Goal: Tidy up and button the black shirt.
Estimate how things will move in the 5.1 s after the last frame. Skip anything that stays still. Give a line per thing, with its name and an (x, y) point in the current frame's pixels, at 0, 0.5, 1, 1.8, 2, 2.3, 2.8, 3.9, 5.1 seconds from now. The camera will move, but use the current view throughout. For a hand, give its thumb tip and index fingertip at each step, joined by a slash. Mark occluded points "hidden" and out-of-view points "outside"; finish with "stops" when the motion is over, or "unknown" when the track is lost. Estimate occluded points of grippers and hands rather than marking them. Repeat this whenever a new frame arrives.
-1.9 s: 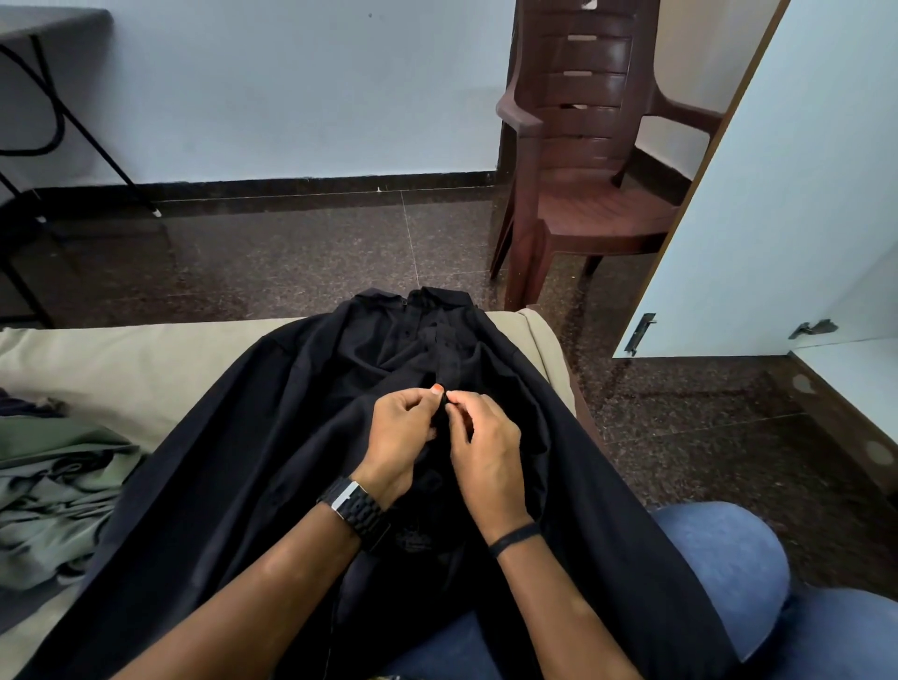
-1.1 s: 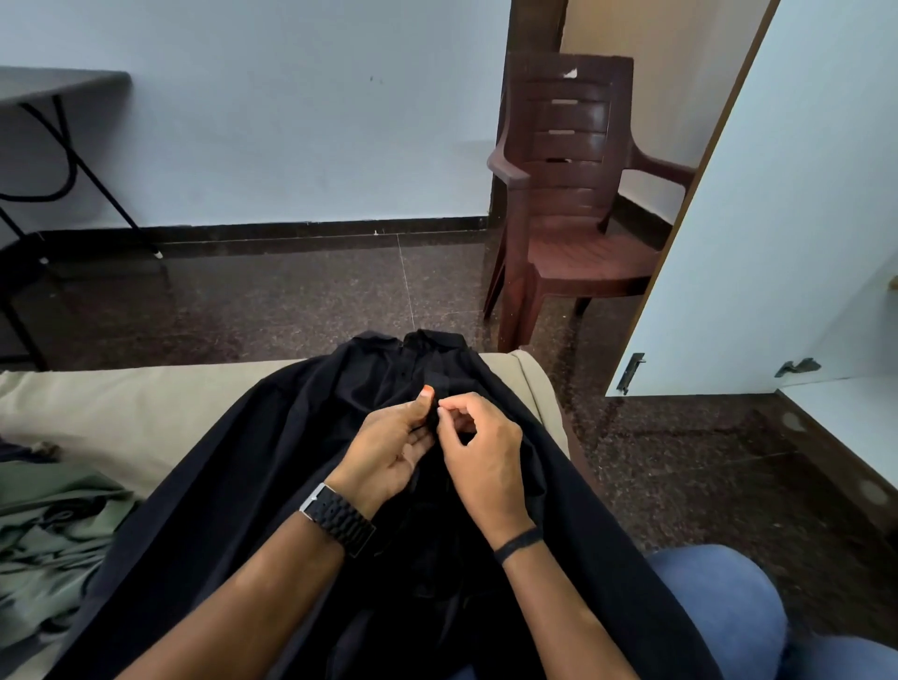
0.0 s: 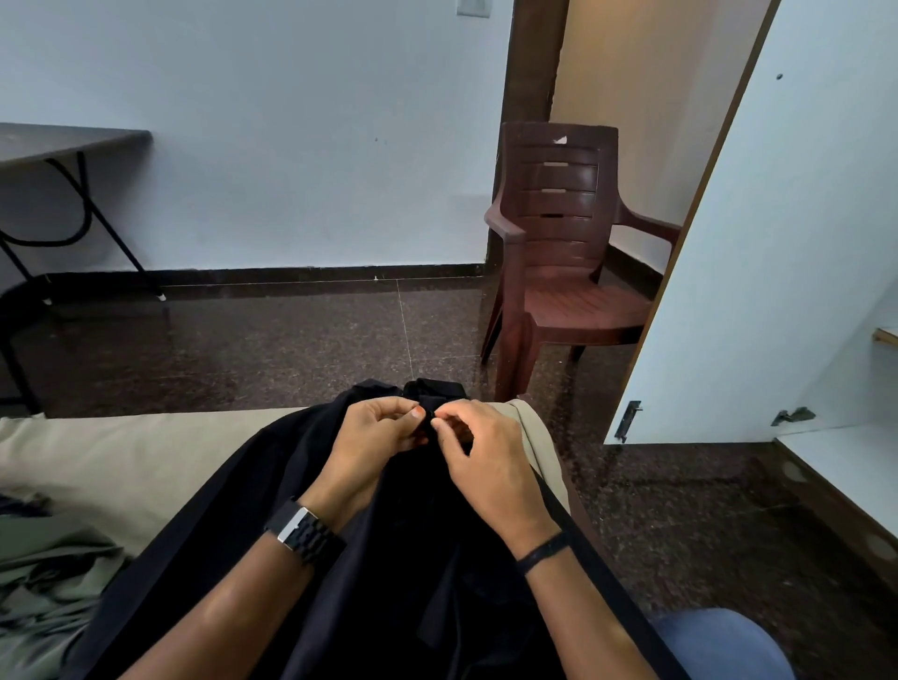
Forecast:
black shirt: (414, 547) (423, 553) (431, 555) (433, 560) (438, 561) (441, 563) (441, 570) (433, 560) (428, 565)
left hand: (424, 411)/(435, 419) (443, 406)/(449, 404) (458, 414)/(463, 421) (457, 412)/(469, 427) (454, 419)/(469, 436) (463, 428)/(472, 435) (457, 433)/(466, 438) (450, 403)/(463, 417) (456, 436)/(457, 431)
right hand: (435, 417)/(434, 415) (455, 407)/(450, 413) (469, 417)/(467, 426) (460, 419)/(465, 412) (457, 431)/(467, 416) (475, 426)/(470, 412) (470, 431)/(468, 432) (460, 410)/(455, 417) (482, 478)/(476, 468)

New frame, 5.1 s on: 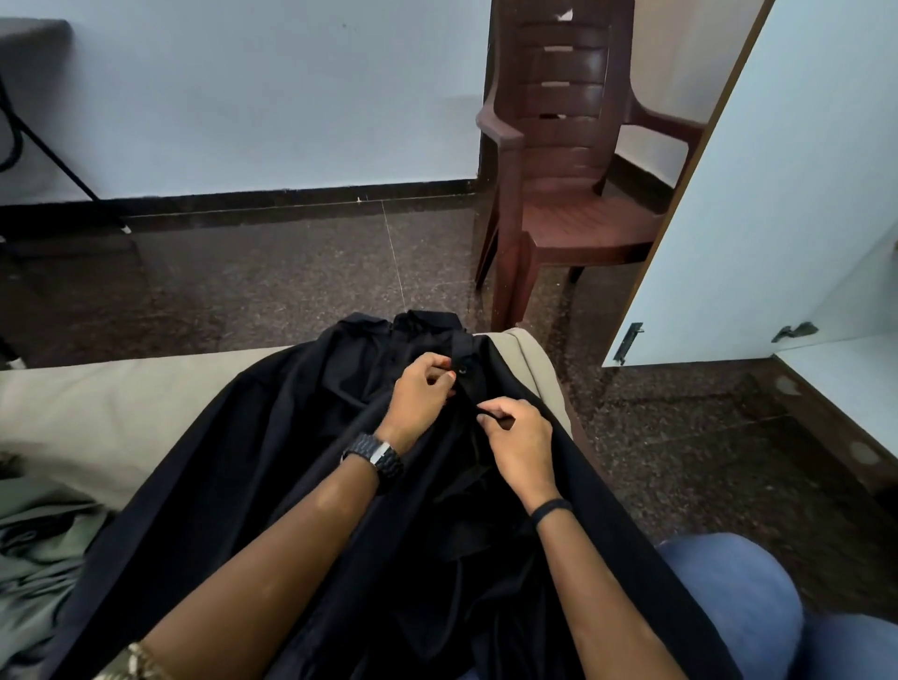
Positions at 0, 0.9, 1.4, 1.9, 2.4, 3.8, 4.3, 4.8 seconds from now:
black shirt: (428, 505) (422, 507) (412, 505) (411, 508) (418, 528) (420, 585) (431, 588) (428, 582)
left hand: (452, 373)/(453, 368) (438, 436)/(432, 420) (404, 436)/(424, 403) (425, 426)/(433, 419) (437, 439)/(444, 437) (458, 483)/(459, 501) (469, 490)/(470, 503) (453, 483)/(464, 500)
right hand: (482, 417)/(475, 407) (479, 427)/(489, 430) (491, 423)/(465, 420) (448, 427)/(446, 435) (441, 442)/(444, 441) (458, 483)/(476, 458) (464, 487)/(483, 466) (475, 501)/(484, 486)

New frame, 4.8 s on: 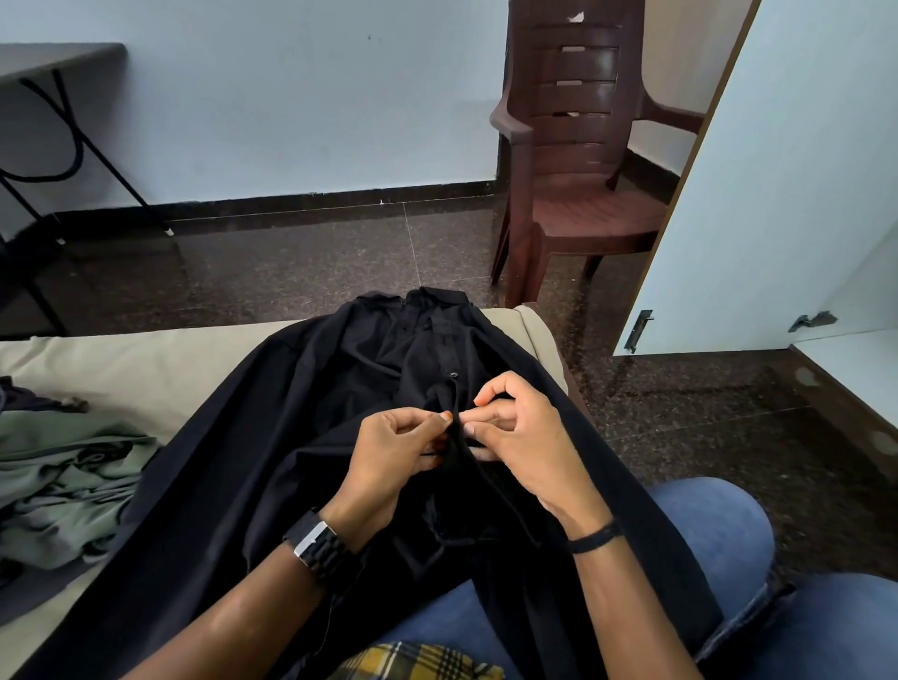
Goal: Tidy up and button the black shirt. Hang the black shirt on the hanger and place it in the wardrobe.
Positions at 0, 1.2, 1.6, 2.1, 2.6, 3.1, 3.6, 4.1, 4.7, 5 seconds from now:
black shirt: (424, 491) (434, 485) (423, 494) (416, 477) (418, 509) (414, 500) (403, 491) (217, 485) stops
left hand: (449, 413)/(457, 428) (455, 395)/(465, 412) (454, 445)/(447, 447) (444, 413)/(423, 397) (407, 500)/(433, 465) (390, 478)/(397, 441) (381, 511)/(390, 475) (95, 507)/(94, 468) outside outside
right hand: (466, 426)/(473, 410) (460, 405)/(486, 388) (449, 456)/(449, 439) (447, 418)/(455, 394) (450, 499)/(430, 480) (451, 458)/(430, 428) (415, 472)/(408, 452) (167, 497)/(152, 498) outside outside

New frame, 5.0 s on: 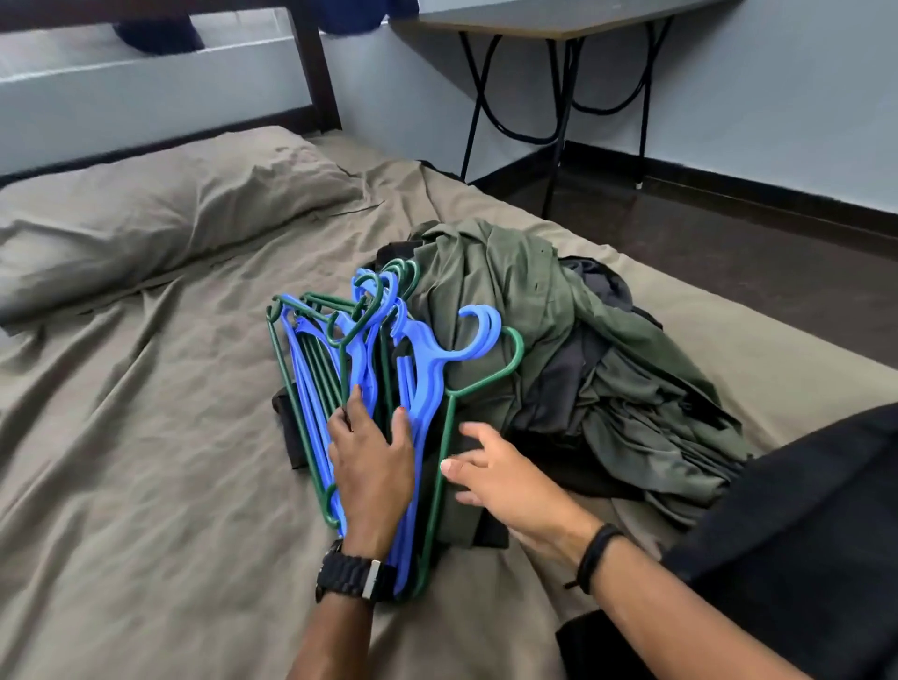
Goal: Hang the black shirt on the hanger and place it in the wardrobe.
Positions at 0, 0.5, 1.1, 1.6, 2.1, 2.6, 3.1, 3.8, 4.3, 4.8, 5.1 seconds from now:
black shirt: (807, 554) (807, 554) (807, 554) (807, 554) outside outside outside outside outside outside outside
green plastic hanger: (448, 428) (509, 409) (832, 412) outside outside outside outside outside outside outside outside
left hand: (399, 407)/(354, 384) (438, 403)/(391, 365) (696, 408)/(623, 360) outside outside outside outside outside outside outside outside
right hand: (438, 463)/(448, 428) (537, 435)/(511, 424) outside outside outside outside outside outside outside outside outside

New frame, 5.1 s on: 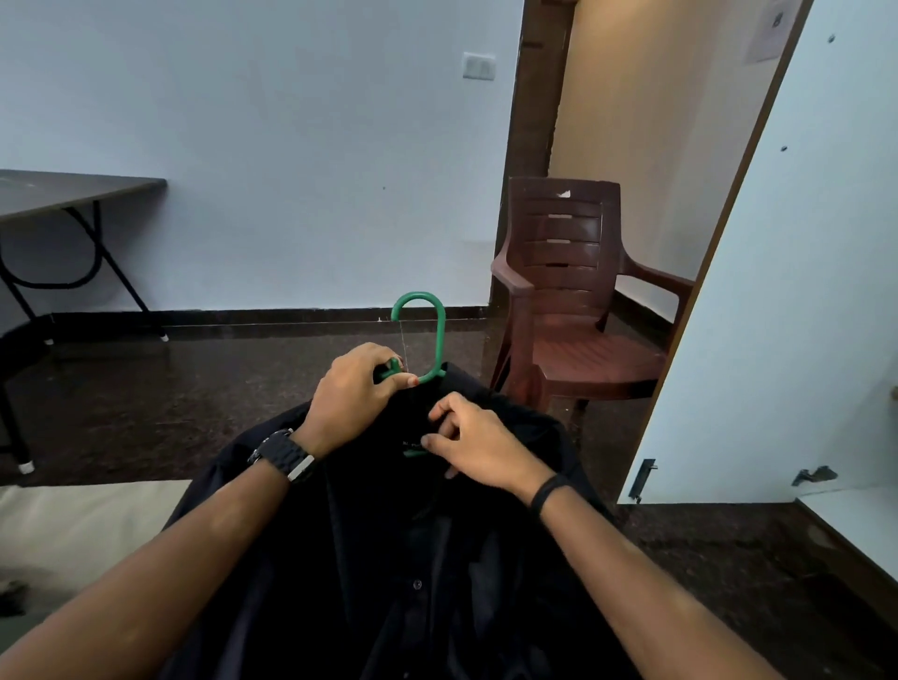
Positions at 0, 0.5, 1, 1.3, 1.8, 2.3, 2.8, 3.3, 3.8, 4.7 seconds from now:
black shirt: (414, 561) (423, 494) (424, 560) (431, 600) (446, 629) (432, 640) (427, 655) (432, 646) (438, 634) (438, 622)
green plastic hanger: (424, 383) (445, 301) (456, 364) (465, 418) (460, 459) stops
left hand: (414, 376)/(400, 375) (426, 295)/(410, 285) (376, 390)/(393, 353) (393, 425)/(397, 424) (407, 440)/(406, 434) (419, 544)/(427, 515) (413, 544)/(417, 536) (430, 510)/(422, 497) (441, 492)/(441, 495) (448, 491)/(452, 484)
right hand: (422, 436)/(425, 425) (509, 317)/(503, 336) (520, 383)/(545, 393) (520, 430)/(530, 438) (523, 458)/(519, 445) (435, 535)/(453, 533) (440, 546)/(448, 553) (447, 497)/(475, 510) (472, 498)/(468, 511) (459, 489)/(458, 485)

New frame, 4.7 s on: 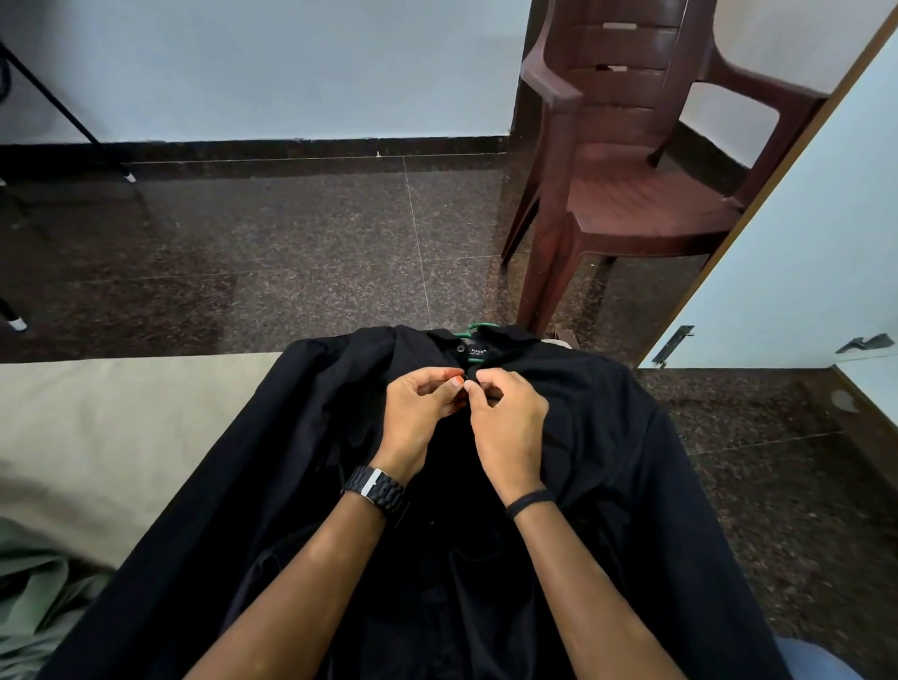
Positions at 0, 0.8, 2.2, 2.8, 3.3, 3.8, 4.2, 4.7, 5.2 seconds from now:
black shirt: (446, 519) (455, 513) (455, 565) (459, 564) (460, 547) (462, 536) stops
left hand: (459, 382)/(465, 375) (472, 373)/(478, 379) (490, 448)/(467, 437) (470, 464)/(460, 459) (459, 403)/(464, 398) (463, 411)/(471, 396) (465, 409)/(476, 398) (469, 400)/(479, 397) (475, 387)/(486, 392)
right hand: (473, 380)/(473, 376) (472, 378)/(471, 385) (497, 447)/(485, 460) (487, 466)/(479, 479) (490, 418)/(488, 414) (474, 417)/(504, 397) (491, 408)/(494, 417) (468, 379)/(484, 384) (492, 385)/(487, 380)

